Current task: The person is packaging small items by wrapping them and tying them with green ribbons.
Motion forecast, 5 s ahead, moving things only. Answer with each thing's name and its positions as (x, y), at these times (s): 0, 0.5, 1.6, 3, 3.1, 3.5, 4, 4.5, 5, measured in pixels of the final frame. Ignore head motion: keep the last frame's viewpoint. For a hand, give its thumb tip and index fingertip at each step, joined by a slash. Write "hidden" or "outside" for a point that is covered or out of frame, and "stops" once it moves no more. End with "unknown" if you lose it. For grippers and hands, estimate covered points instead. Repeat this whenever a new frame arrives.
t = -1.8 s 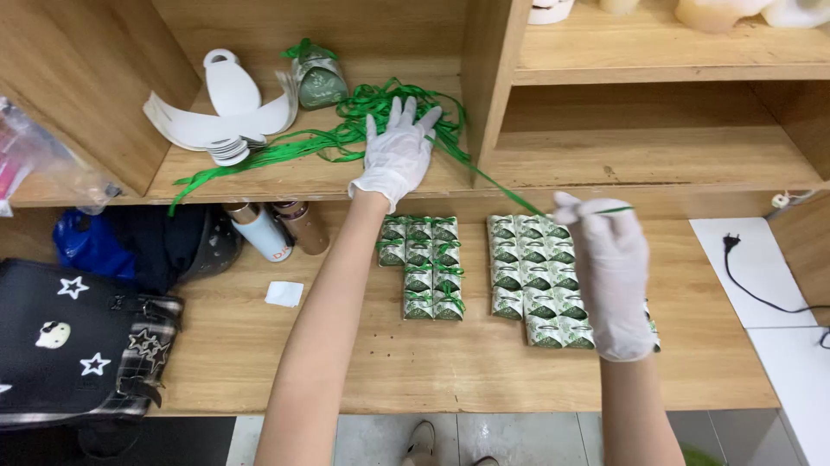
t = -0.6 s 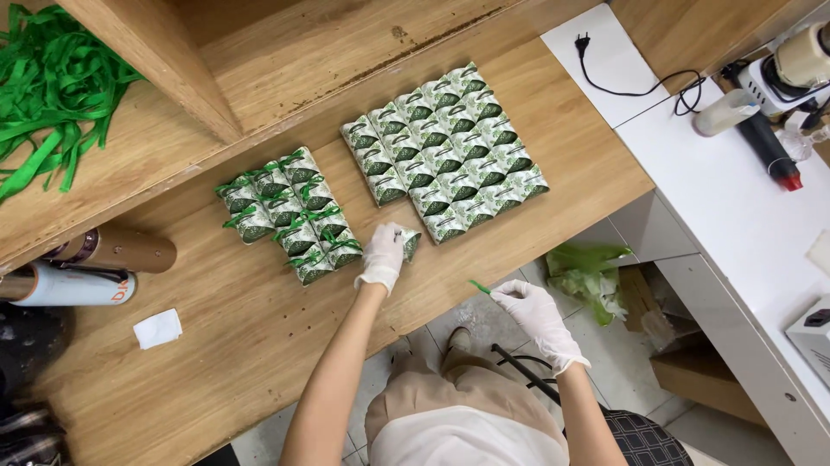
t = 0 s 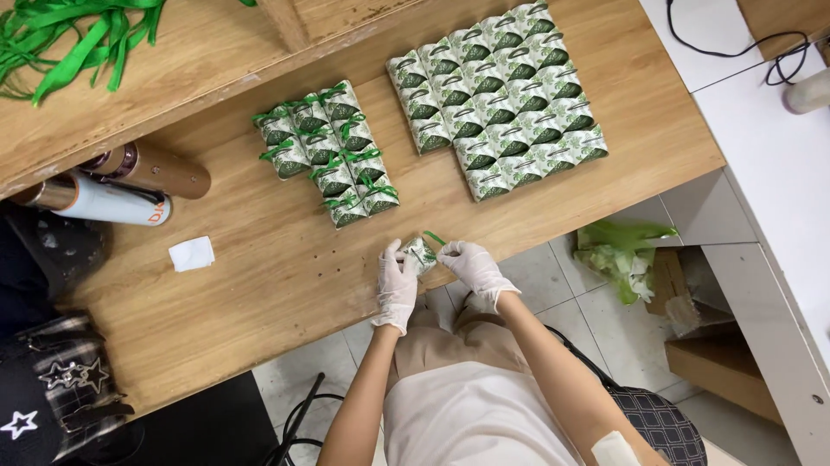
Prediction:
green and white leaf-patterned gift box: (418, 255) (420, 259) (417, 249) (412, 260) (411, 258) (407, 253) (404, 262) (420, 257) (420, 274)
green ribbon strand: (434, 238) (430, 248) (434, 224) (427, 257) (427, 253) (426, 251) (417, 256) (422, 248) (417, 243)
left hand: (411, 258)/(399, 242) (422, 275)/(413, 257) (424, 264)/(417, 259) (374, 261)/(378, 258) (367, 260)/(371, 258) (357, 255)/(361, 252) (421, 261)/(418, 249) (422, 262)/(424, 249) (409, 248)/(415, 244)
right hand: (440, 258)/(444, 256) (436, 258)/(436, 255) (429, 253)/(432, 251) (472, 255)/(471, 250) (478, 255)/(476, 252) (484, 250)/(485, 249) (433, 254)/(432, 228) (439, 234)/(439, 228) (433, 235)/(434, 240)

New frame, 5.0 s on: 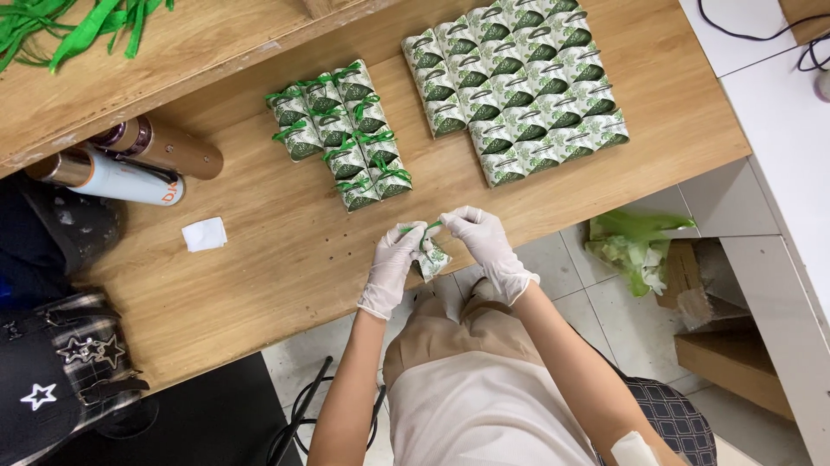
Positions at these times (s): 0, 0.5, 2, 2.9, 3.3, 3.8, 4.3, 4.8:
green and white leaf-patterned gift box: (431, 258) (421, 237) (414, 250) (413, 254) (421, 258) (414, 253) (417, 249) (424, 260)
green ribbon strand: (428, 227) (423, 232) (399, 247) (412, 243) (417, 251) stops
left hand: (420, 232)/(426, 228) (425, 259)/(428, 252) (358, 245)/(356, 246) (414, 267)/(409, 264) (409, 248)/(414, 245) (408, 244)/(408, 236) (404, 243)/(407, 236) (428, 251)/(421, 243)
right hand: (445, 219)/(445, 224) (459, 225)/(451, 228) (473, 219)/(470, 220) (425, 255)/(425, 243) (429, 250)/(436, 241) (433, 252)/(433, 245) (432, 239)/(428, 235) (422, 245)/(422, 240)

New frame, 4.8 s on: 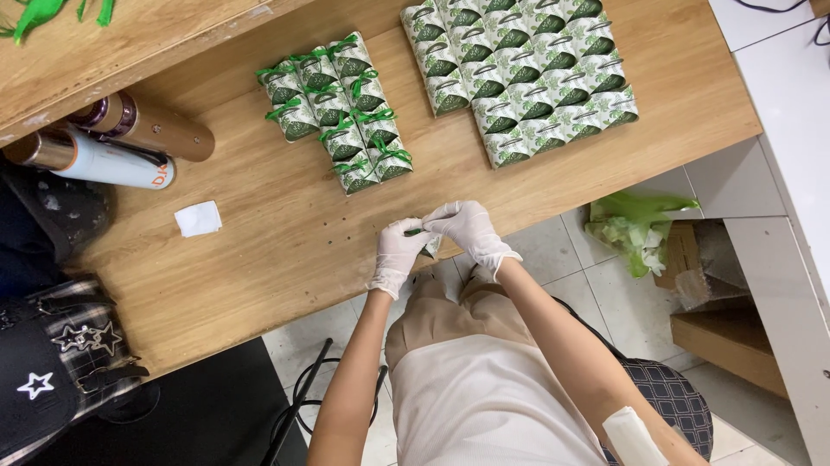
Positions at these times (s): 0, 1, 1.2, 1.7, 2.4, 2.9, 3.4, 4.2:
green and white leaf-patterned gift box: (429, 242) (438, 258) (435, 252) (433, 250) (434, 235) (440, 234) (445, 249) (439, 250)
green ribbon strand: (416, 232) (444, 245) (440, 239) (434, 236) (436, 228) (442, 229) (443, 228) (437, 214)
left hand: (433, 232)/(426, 224) (430, 237)/(429, 229) (426, 235)/(426, 230) (429, 234)/(425, 231) (421, 226)/(424, 220) (435, 228)/(429, 214) (433, 230)/(421, 218) (427, 214)/(416, 212)
right hand: (428, 226)/(428, 221) (427, 222)/(428, 227) (428, 224)/(428, 228) (431, 226)/(437, 224) (441, 225)/(443, 222) (435, 244)/(428, 204) (440, 236)/(441, 224) (450, 212)/(439, 216)

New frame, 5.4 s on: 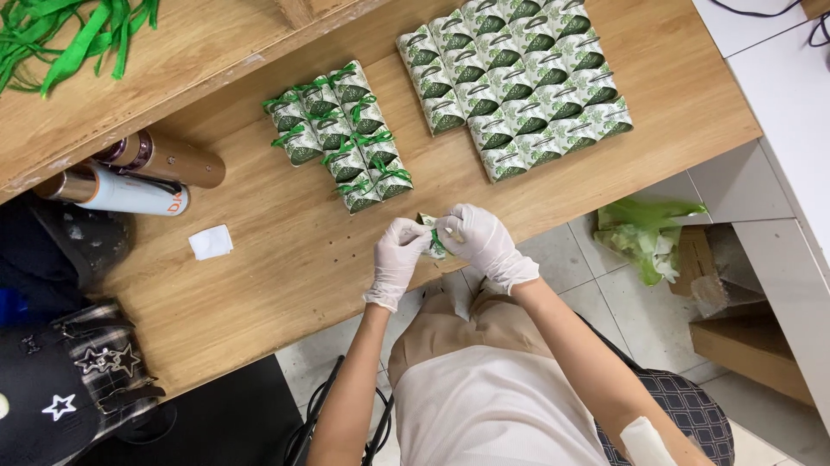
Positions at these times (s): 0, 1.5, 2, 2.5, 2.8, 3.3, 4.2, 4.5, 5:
green and white leaf-patterned gift box: (432, 237) (438, 235) (437, 241) (374, 244) (316, 196) (333, 176) (299, 179) stops
green ribbon strand: (434, 237) (439, 236) (437, 239) (369, 240) (313, 191) (330, 171) (293, 170) stops
left hand: (429, 236)/(422, 231) (424, 237)/(414, 238) (433, 264)/(416, 211) (375, 266)/(359, 230) (323, 215)/(296, 181) (338, 195)/(301, 166) (272, 231)/(223, 207) (273, 258)/(224, 233) (233, 263)/(171, 235)
right hand: (442, 232)/(441, 224) (456, 241)/(462, 240) (466, 255)/(468, 230) (484, 269)/(485, 249) (485, 266)/(486, 248) (487, 262)/(488, 243) (199, 112)/(152, 82) (88, 29)/outside (52, 65)/(28, 46)

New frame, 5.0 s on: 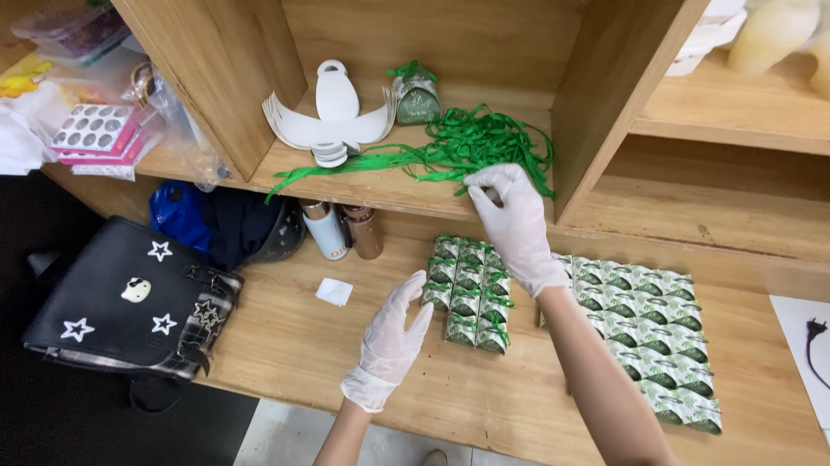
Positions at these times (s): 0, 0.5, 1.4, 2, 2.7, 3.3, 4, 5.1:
green and white leaf-patterned gift box: (572, 320) (572, 320) (572, 320) (572, 320) (551, 358) (504, 412) (501, 416) (512, 411)
green ribbon strand: (467, 189) (507, 204) (642, 350) (623, 405) outside (522, 434) (557, 439) (537, 418)
left hand: (431, 312)/(420, 276) (504, 169)/(519, 143) (505, 162)/(511, 133) (568, 320)/(576, 303) (548, 361)/(551, 353) (503, 430)/(497, 400) (497, 423)/(499, 414) (489, 377)/(491, 382)
right hand: (470, 193)/(470, 185) (524, 224)/(518, 214) (770, 345)/(756, 351) (735, 412)/(724, 405) outside (526, 436)/(530, 419) (509, 421)/(511, 406) (575, 435)/(579, 424)

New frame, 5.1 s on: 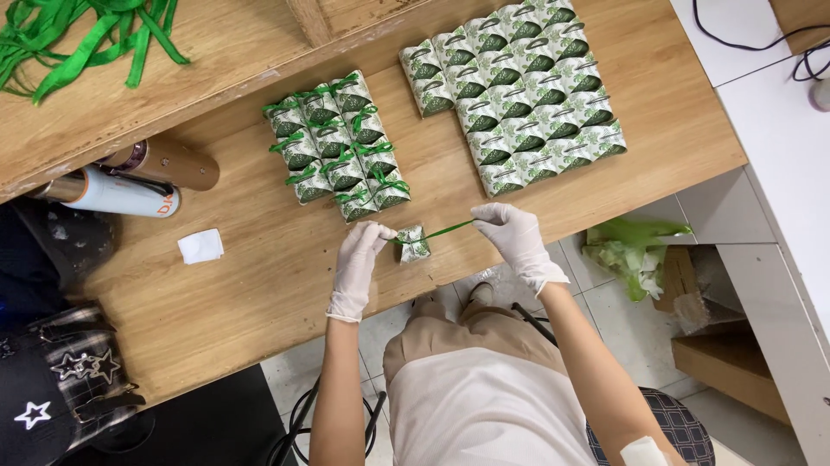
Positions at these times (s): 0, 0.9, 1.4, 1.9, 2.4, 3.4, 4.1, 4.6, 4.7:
green and white leaf-patterned gift box: (412, 243) (414, 239) (414, 233) (422, 238) (433, 241) (415, 241) (430, 230) (428, 252) (428, 250)
green ribbon strand: (438, 233) (429, 234) (431, 229) (425, 233) (425, 227) (412, 232) (414, 234) (412, 245) (417, 253)
left hand: (374, 228)/(379, 231) (427, 231)/(426, 221) (428, 231)/(421, 214) (434, 235)/(429, 227) (427, 235)/(427, 225) (420, 254)/(423, 244) (364, 246)/(361, 242) (352, 255)/(351, 256) (358, 259)/(355, 260)
right hand: (477, 224)/(478, 211) (441, 242)/(440, 206) (443, 232)/(443, 221) (444, 219)/(440, 208) (443, 217)/(439, 224) (428, 228)/(421, 233) (480, 208)/(478, 210) (485, 213)/(482, 216) (482, 221)/(483, 219)

